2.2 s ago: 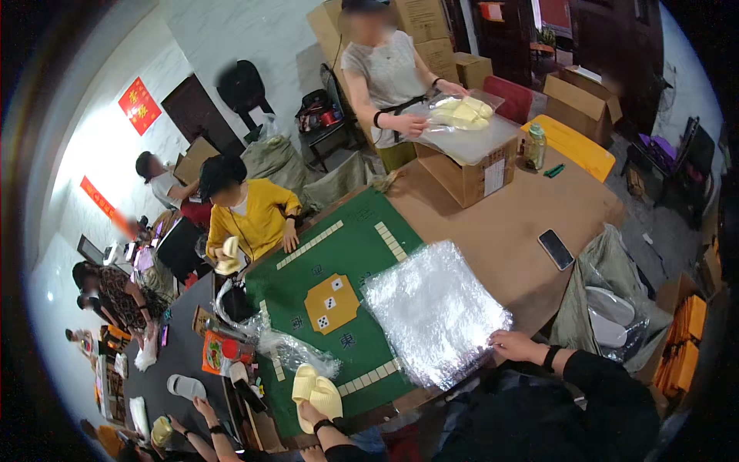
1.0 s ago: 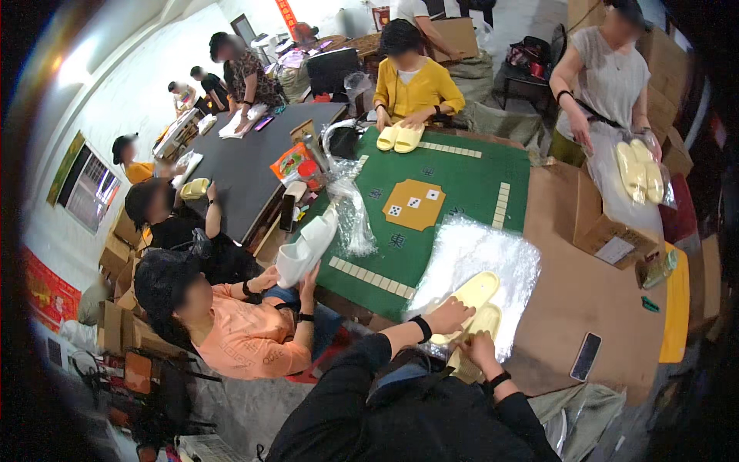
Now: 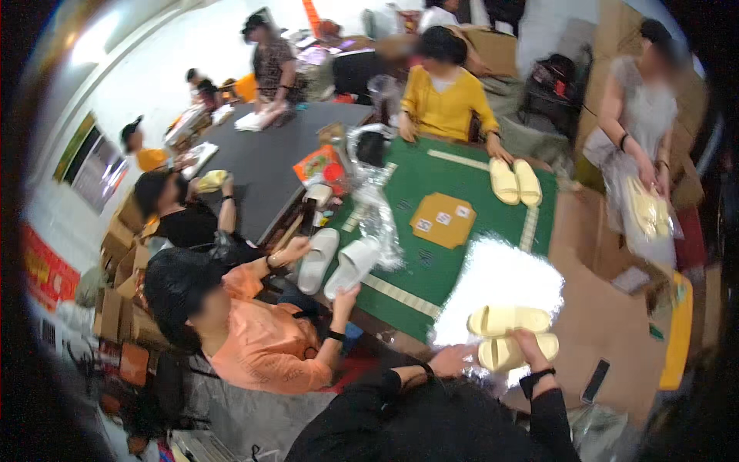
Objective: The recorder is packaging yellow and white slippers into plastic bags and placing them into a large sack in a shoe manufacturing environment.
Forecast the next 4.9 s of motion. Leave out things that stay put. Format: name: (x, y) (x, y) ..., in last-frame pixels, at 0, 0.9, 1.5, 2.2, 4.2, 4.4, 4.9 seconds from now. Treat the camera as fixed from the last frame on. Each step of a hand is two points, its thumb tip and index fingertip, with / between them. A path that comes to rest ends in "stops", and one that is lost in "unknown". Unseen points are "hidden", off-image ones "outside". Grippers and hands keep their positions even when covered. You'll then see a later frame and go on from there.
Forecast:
pair of yellow slippers: (513, 336) (510, 390) (522, 385) (521, 379) (485, 318) (490, 313) (512, 322)
clear plastic bag: hidden (502, 302) (491, 295) (493, 295) (473, 277) (484, 272) (522, 266)
left hand: (465, 370)/(477, 358) (485, 337)/(498, 325) (487, 334)/(487, 332) (497, 337)/(499, 333) (495, 308)/(498, 306) (494, 304)/(495, 304) (512, 321)/(516, 320)
right hand: (513, 331)/(509, 334) (532, 381)/(520, 378) (540, 377)/(528, 376) (535, 366)/(523, 366) (524, 334)/(531, 327) (520, 333)/(527, 331) (549, 335)/(533, 322)

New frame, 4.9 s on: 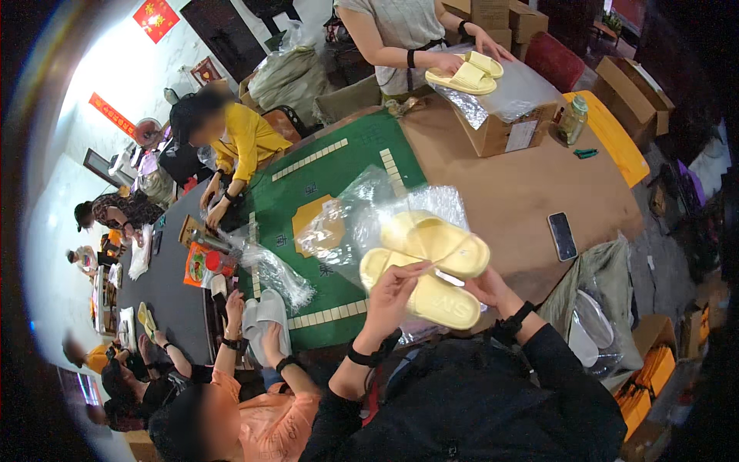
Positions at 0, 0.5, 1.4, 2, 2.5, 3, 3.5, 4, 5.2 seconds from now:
pair of yellow slippers: (427, 269) (477, 252) (652, 326) (570, 334) (576, 323) stops
clear plastic bag: (375, 231) (418, 244) (651, 337) (579, 331) (583, 323) stops
left hand: (414, 278)/(417, 274) (388, 245)/(389, 246) (551, 331)/(573, 309) (538, 342)/(537, 341) (543, 330)/(553, 326) (407, 322)/(408, 314) (377, 318)/(356, 312) (379, 310)/(358, 309) (395, 317)/(377, 310)
right hand: (474, 250)/(450, 251) (503, 222)/(494, 231) (641, 362)/(649, 363) (570, 349)/(574, 340) (575, 253)/(583, 255) (548, 245)/(564, 230) (545, 246)/(559, 231) (549, 247)/(565, 232) (464, 271)/(476, 244)

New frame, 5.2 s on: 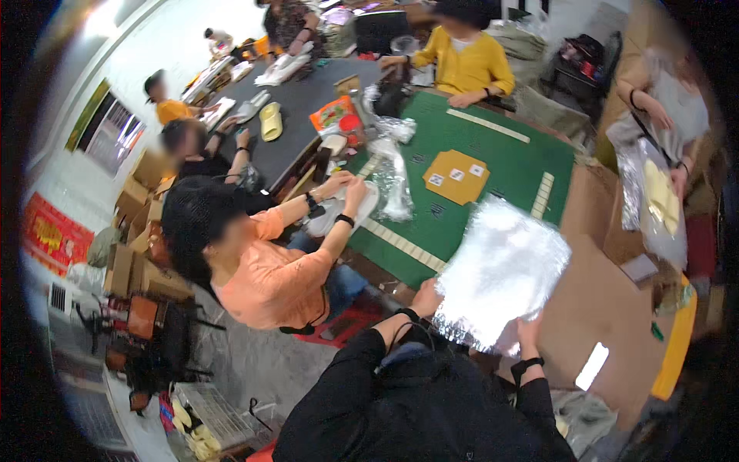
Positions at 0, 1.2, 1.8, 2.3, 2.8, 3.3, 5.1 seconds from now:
pair of white slippers: (346, 208) (346, 208) (346, 208) (346, 208) (346, 208) (430, 242) (537, 306)
left hand: (441, 295)/(434, 278) (461, 263)/(465, 241) (453, 292)/(464, 280) (445, 304)/(458, 288) (445, 295)/(456, 282) (438, 253)/(427, 230) (461, 324)/(476, 318)
right hand: (517, 315)/(542, 306) (467, 333)/(473, 310) (459, 313)/(463, 308) (463, 312)/(468, 304) (507, 331)/(521, 336) (522, 340)/(543, 344) (534, 309)/(542, 305)

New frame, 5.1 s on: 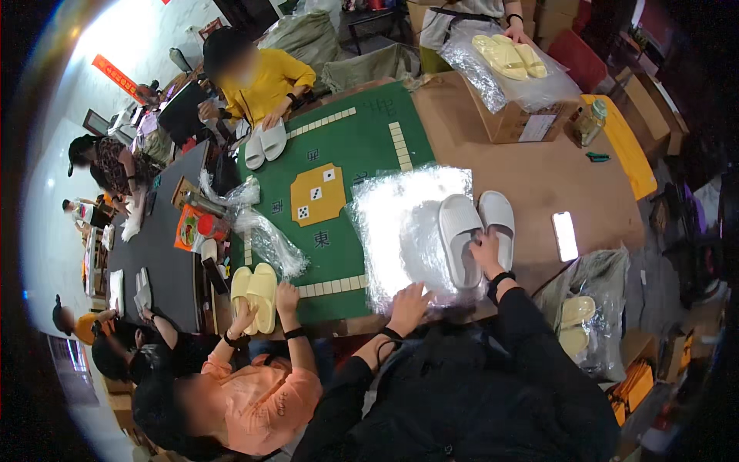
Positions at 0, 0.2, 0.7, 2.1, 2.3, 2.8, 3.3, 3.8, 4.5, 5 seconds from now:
pair of white slippers: (476, 236) (488, 225) (487, 317) (486, 307) (505, 320) (514, 317) (609, 304) (616, 339) hidden hidden
clear plastic bag: (412, 237) (412, 237) (421, 232) (447, 249) (446, 251) (487, 264) (583, 281) (604, 327) (556, 335) hidden
left hand: (424, 305)/(432, 291) (414, 291)/(419, 279) (421, 280)/(418, 261) (436, 265)/(439, 256) (436, 266)/(440, 257) (472, 308)/(483, 290) (534, 394)/(553, 392) (536, 370)/(551, 361) (532, 397)/(532, 392) (534, 368)/(538, 362)
right hand: (475, 240)/(479, 231) (495, 227)/(495, 222) (506, 321)/(495, 313) (501, 305)/(498, 301) (521, 312)/(513, 310) (501, 317)/(500, 314) (574, 307)/(580, 303) (581, 368)/(583, 363) (558, 364)/(557, 353) (573, 333)/(577, 319)

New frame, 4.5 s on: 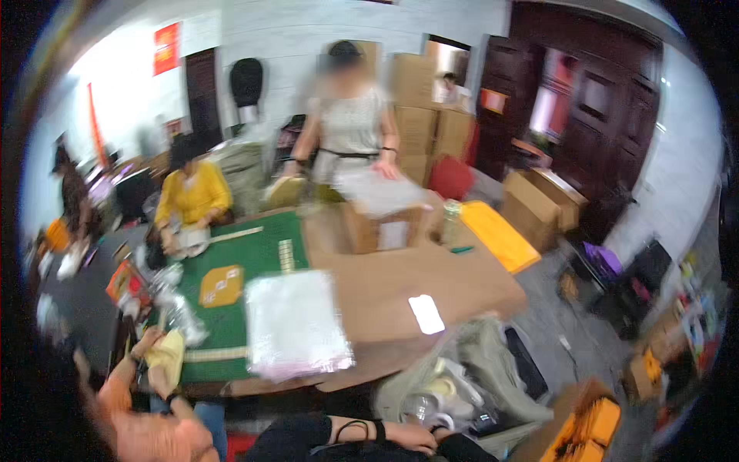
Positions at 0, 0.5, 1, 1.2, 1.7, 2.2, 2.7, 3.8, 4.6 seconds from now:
left hand: (429, 452)/(429, 449) (420, 425)/(423, 419) (370, 379)/(377, 376) (332, 365)/(337, 362) (290, 364)/(289, 351) (299, 379)/(299, 369) (297, 378)/(298, 370) (278, 403)/(280, 389) (279, 407)/(286, 412)
right hand: (455, 422)/(450, 414) (455, 387)/(456, 375) (412, 367)/(410, 361) (379, 350)/(378, 346) (318, 357)/(314, 348) (327, 371)/(318, 359) (325, 372)/(317, 358) (319, 374)/(317, 382) (425, 329)/(441, 320)

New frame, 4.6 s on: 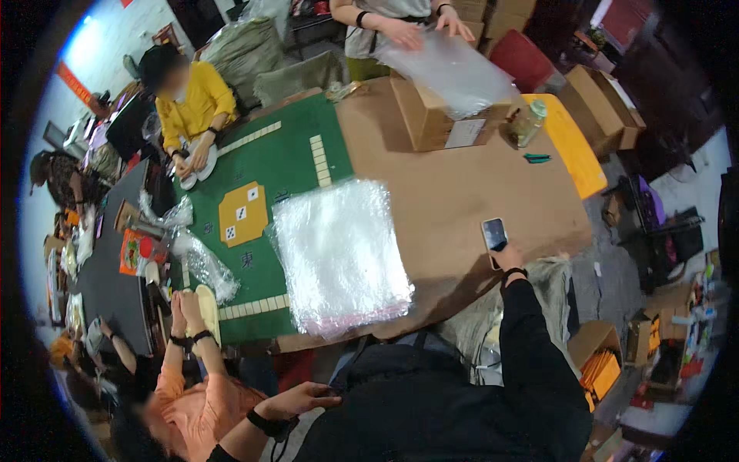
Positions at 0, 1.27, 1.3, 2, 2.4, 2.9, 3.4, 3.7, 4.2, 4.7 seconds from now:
left hand: (342, 401)/(346, 394) (344, 386)/(346, 394) (344, 386)/(346, 395) (339, 383)/(338, 394) (334, 379)/(327, 390) (328, 391)/(319, 386) (186, 336)/(198, 304) (176, 355)/(185, 315) (167, 392)/(161, 340) (165, 408)/(150, 353)
right hand: (489, 253)/(506, 242) (473, 248)/(493, 231) (473, 248)/(492, 231) (376, 276)/(378, 253) (373, 319)/(359, 304) (376, 315)/(369, 299) (268, 382)/(244, 376) (268, 414)/(244, 409) (269, 431)/(246, 418) (272, 434)/(247, 422)

